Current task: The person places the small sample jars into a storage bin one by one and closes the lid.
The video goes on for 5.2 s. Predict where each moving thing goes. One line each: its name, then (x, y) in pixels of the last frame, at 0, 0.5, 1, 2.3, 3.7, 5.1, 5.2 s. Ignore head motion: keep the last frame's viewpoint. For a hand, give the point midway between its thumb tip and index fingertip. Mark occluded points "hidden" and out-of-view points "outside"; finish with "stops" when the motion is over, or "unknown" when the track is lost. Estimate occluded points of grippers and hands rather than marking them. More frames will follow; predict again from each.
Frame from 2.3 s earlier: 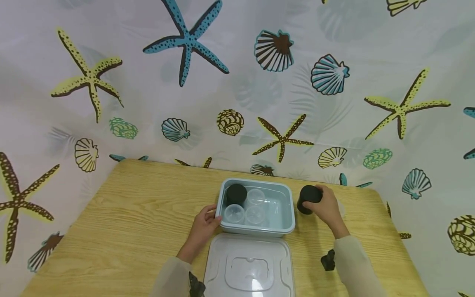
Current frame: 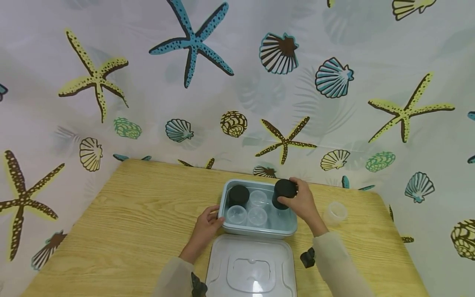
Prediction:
black sample jar: (284, 193) (283, 196) (282, 196) (277, 204) stops
right hand: (268, 184) (267, 187) (265, 187) (267, 191) (293, 194) (317, 202) (316, 202)

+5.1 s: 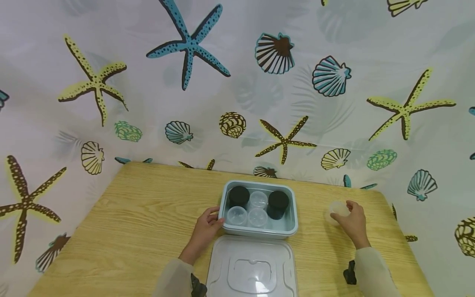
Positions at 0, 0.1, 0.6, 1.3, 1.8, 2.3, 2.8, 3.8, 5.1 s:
clear plastic sample jar: (337, 213) (337, 213) (336, 212) (336, 212) (333, 215) (329, 218) (326, 218) (320, 213) (294, 206)
right hand: (318, 202) (317, 202) (315, 203) (314, 204) (311, 206) (307, 208) (304, 208) (299, 203) (276, 198)

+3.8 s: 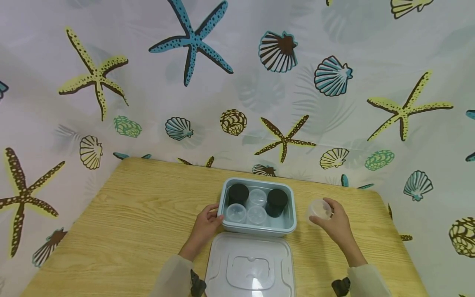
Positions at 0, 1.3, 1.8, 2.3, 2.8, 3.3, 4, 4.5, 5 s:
clear plastic sample jar: (319, 211) (294, 204) (287, 206) (283, 208) (281, 212) (279, 214) (277, 217) stops
right hand: (298, 201) (275, 196) (269, 197) (265, 199) (263, 203) (261, 205) (262, 205) (263, 205) (270, 207)

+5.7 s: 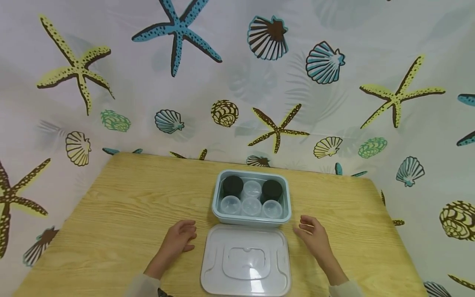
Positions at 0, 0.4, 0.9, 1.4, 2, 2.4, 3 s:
left hand: (187, 218) (188, 227) (195, 233) stops
right hand: (279, 215) (277, 225) (276, 233) stops

